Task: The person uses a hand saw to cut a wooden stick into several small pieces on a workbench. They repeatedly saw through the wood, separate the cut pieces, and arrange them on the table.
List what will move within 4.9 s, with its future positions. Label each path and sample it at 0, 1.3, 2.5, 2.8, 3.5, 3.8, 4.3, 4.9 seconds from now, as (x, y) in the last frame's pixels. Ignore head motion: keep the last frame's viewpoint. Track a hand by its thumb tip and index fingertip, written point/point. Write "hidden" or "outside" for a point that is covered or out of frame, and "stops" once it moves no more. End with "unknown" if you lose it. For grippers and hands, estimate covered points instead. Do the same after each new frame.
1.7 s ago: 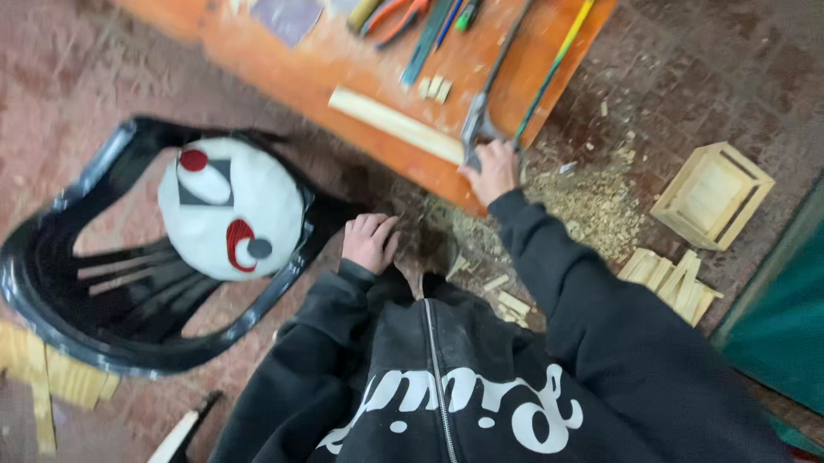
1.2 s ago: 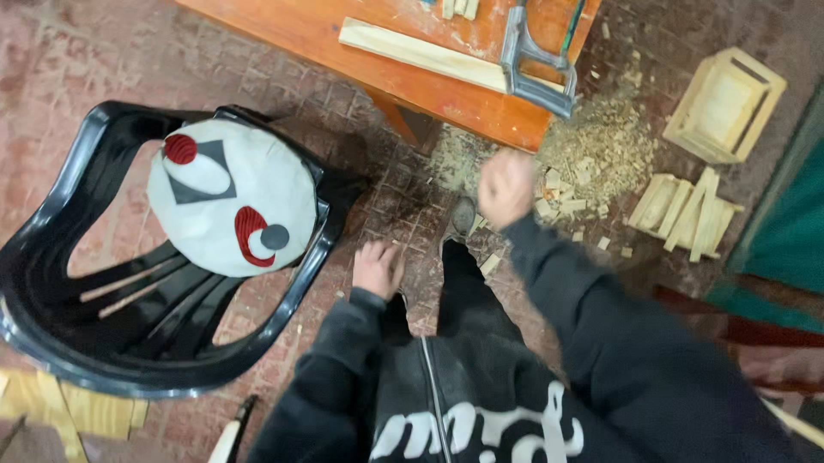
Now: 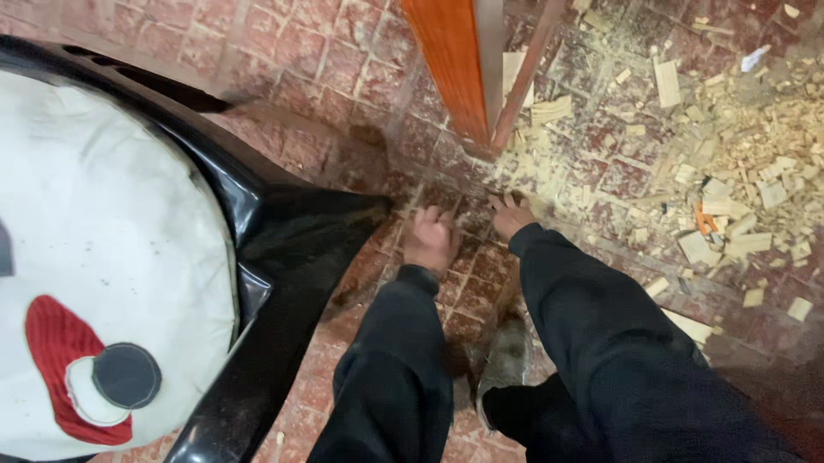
small cut wooden block: hidden (438, 265) (517, 243) (562, 192) (611, 109) (600, 82) (593, 36) (566, 92)
left hand: (462, 228)/(451, 222) (444, 274)/(430, 267) (515, 248)/(506, 247) (550, 213)/(551, 212) (599, 123)/(586, 115) (594, 99)/(566, 74) (570, 64)/(557, 54) (514, 90)/(524, 68)
right hand: (509, 219)/(508, 216) (451, 296)/(439, 275) (512, 256)/(508, 237) (561, 200)/(566, 181) (632, 122)/(624, 95) (637, 82)/(619, 55) (630, 22)/outside (568, 74)/(558, 73)

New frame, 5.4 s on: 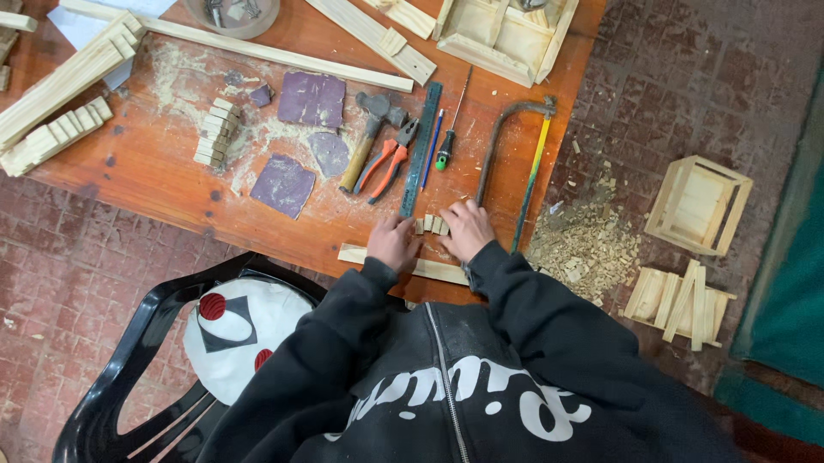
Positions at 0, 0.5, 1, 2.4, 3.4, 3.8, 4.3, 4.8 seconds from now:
left hand: (419, 240)/(414, 220) (424, 232)/(421, 219) (431, 234)/(424, 220) (426, 236)/(424, 219) (425, 236)/(422, 218) (421, 231)/(418, 219) (418, 236)/(408, 237) (427, 245)/(411, 257)
right hand: (441, 239)/(442, 214) (443, 233)/(442, 217) (443, 233)/(440, 218) (438, 236)/(433, 218) (438, 233)/(434, 216) (436, 228)/(436, 221) (421, 226)/(427, 243) (433, 239)/(432, 245)

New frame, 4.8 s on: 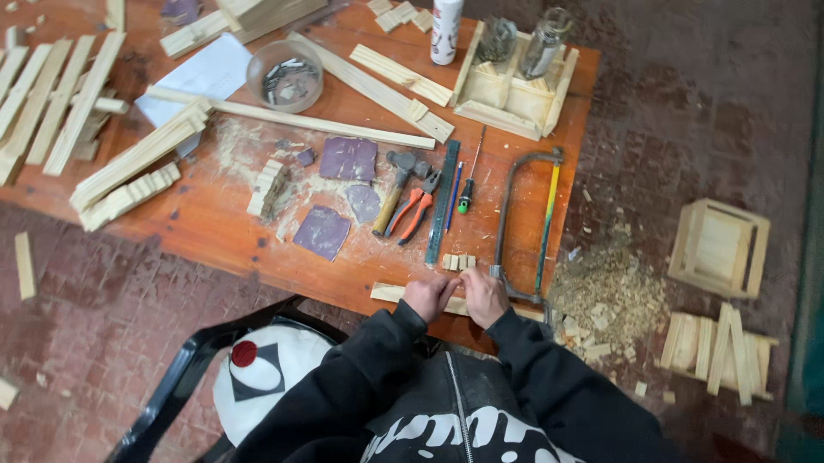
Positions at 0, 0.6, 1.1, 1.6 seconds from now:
left hand: (459, 283)/(444, 295) (410, 304)/(405, 280) (374, 271)/(370, 255) (333, 245)/(332, 227)
right hand: (464, 276)/(463, 283) (429, 291)/(440, 299) (382, 261)/(392, 266) (361, 230)/(369, 239)

